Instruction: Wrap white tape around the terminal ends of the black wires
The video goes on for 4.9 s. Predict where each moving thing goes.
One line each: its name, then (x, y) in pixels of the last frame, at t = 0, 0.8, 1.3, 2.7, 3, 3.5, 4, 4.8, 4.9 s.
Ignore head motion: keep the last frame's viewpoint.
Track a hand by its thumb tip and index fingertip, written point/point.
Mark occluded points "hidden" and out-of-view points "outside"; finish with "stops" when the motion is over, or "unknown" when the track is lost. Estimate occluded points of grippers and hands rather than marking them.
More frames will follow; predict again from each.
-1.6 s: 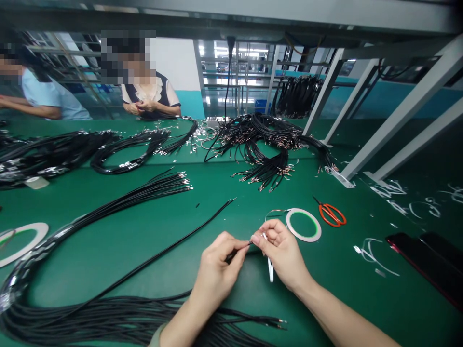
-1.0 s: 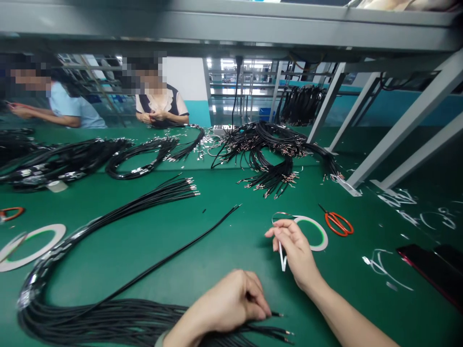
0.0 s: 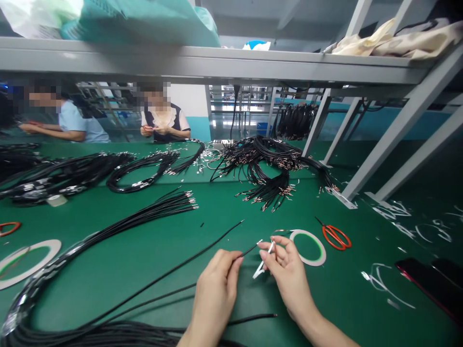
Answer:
black wire with terminal end: (194, 284) (201, 288) (194, 304) (195, 301) (195, 301) (198, 301) (205, 294) stops
white tape strip: (263, 261) (271, 274) (259, 298) (263, 297) (264, 298) (267, 286) stops
left hand: (237, 260)/(242, 257) (248, 270)/(256, 269) (252, 264)/(252, 260) (247, 260)/(249, 268) (248, 262)/(248, 264) (247, 268)/(252, 261) (248, 269)/(256, 262) stops
right hand: (264, 250)/(273, 242) (263, 255)/(270, 245) (255, 268)/(250, 259) (255, 266)/(246, 262) (254, 264)/(251, 270) (265, 258)/(261, 258) (261, 259)/(256, 264) (260, 258)/(257, 267) (260, 258)/(257, 267)

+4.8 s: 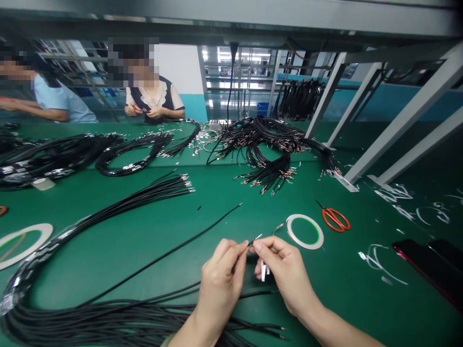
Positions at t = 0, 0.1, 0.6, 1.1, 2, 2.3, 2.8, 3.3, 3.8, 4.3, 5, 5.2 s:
black wire with terminal end: (199, 282) (199, 283) (200, 282) (203, 282) (201, 286) (201, 286) (201, 287) (195, 293) (224, 261) stops
white tape strip: (263, 269) (264, 269) (262, 267) (262, 267) (267, 276) (265, 276) (263, 279) (254, 278) (250, 284) (255, 286) (248, 275) (248, 276)
left hand: (245, 254)/(254, 246) (245, 254)/(254, 246) (245, 256)/(254, 246) (248, 257)/(257, 241) (247, 255)/(252, 248) (248, 257)/(255, 248) (247, 256)/(255, 244) (249, 250)/(251, 245) (252, 243)/(249, 246) (247, 241)/(246, 247) (250, 245)/(246, 246) (249, 245)/(247, 248)

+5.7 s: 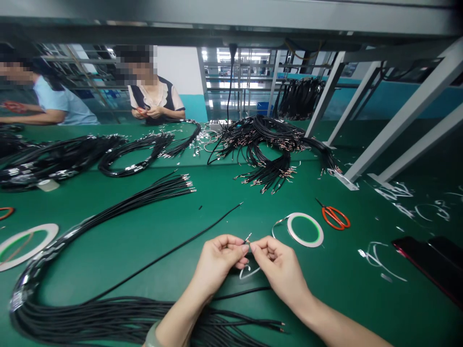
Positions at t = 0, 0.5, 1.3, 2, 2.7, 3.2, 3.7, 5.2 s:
white tape strip: (249, 272) (248, 272) (248, 274) (254, 287) (254, 259) (259, 260) (260, 260) (244, 249)

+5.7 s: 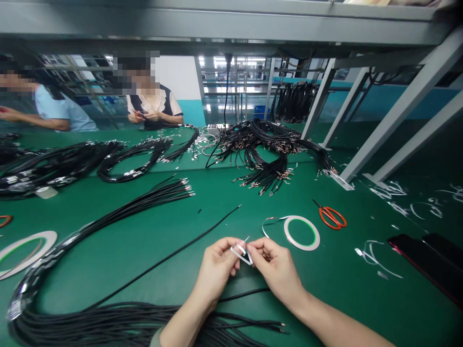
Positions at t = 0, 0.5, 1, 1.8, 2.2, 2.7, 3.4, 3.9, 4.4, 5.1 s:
white tape strip: (243, 254) (241, 246) (241, 243) (243, 243) (248, 243) (268, 218) (265, 222) (267, 219) (263, 227) (264, 225)
right hand: (250, 248)/(247, 253) (250, 246)/(247, 253) (250, 245)/(248, 253) (250, 246)/(245, 251) (256, 235)/(254, 242) (266, 234)/(267, 219) (261, 235)/(260, 223) (258, 235)/(261, 223) (254, 240)/(257, 228) (251, 243)/(260, 228)

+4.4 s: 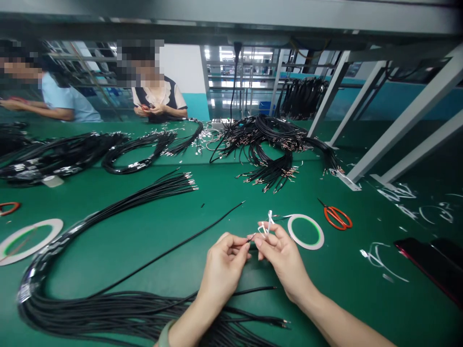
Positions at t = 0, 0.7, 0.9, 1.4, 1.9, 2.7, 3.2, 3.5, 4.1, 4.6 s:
black wire with terminal end: (231, 254) (233, 256) (233, 256) (233, 256) (231, 256) (231, 259) (258, 306) (253, 297) stops
white tape strip: (268, 224) (268, 222) (267, 221) (269, 222) (268, 220) (269, 218) (272, 210) (262, 233) (259, 245) (269, 227)
left hand: (250, 245)/(251, 245) (249, 245)/(251, 247) (249, 244)/(252, 246) (253, 244)/(249, 244) (253, 244)/(249, 243) (252, 244)/(237, 240) (289, 328)/(286, 318) (257, 250)/(255, 243) (263, 265)/(265, 275) (233, 210)/(232, 211)
right hand: (258, 237)/(261, 225) (255, 239)/(264, 225) (254, 239)/(263, 224) (255, 238)/(263, 223) (257, 238)/(264, 224) (258, 233)/(262, 221) (274, 229)/(266, 215) (268, 228)/(256, 226) (266, 227)/(261, 228) (274, 219)/(272, 220)

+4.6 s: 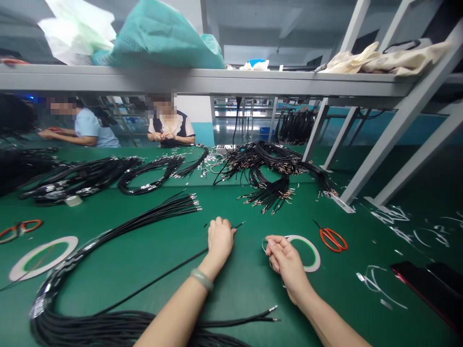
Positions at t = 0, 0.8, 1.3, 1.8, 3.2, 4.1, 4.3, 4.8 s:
black wire with terminal end: (176, 268) (178, 306) (181, 305) (177, 313) (177, 310) (181, 306) stops
white tape strip: (266, 247) (267, 264) (268, 264) (258, 287) (262, 298) (255, 274) stops
left hand: (234, 230)/(233, 231) (251, 268)/(248, 275) (252, 268)/(253, 272) (251, 260)/(250, 260) (246, 261)/(249, 270) (248, 269)/(252, 260) (248, 271)/(252, 262) (249, 272)/(255, 263)
right hand: (270, 239)/(269, 241) (256, 253)/(262, 241) (259, 252)/(265, 240) (256, 264)/(247, 255) (250, 263)/(244, 258) (256, 260)/(253, 265) stops

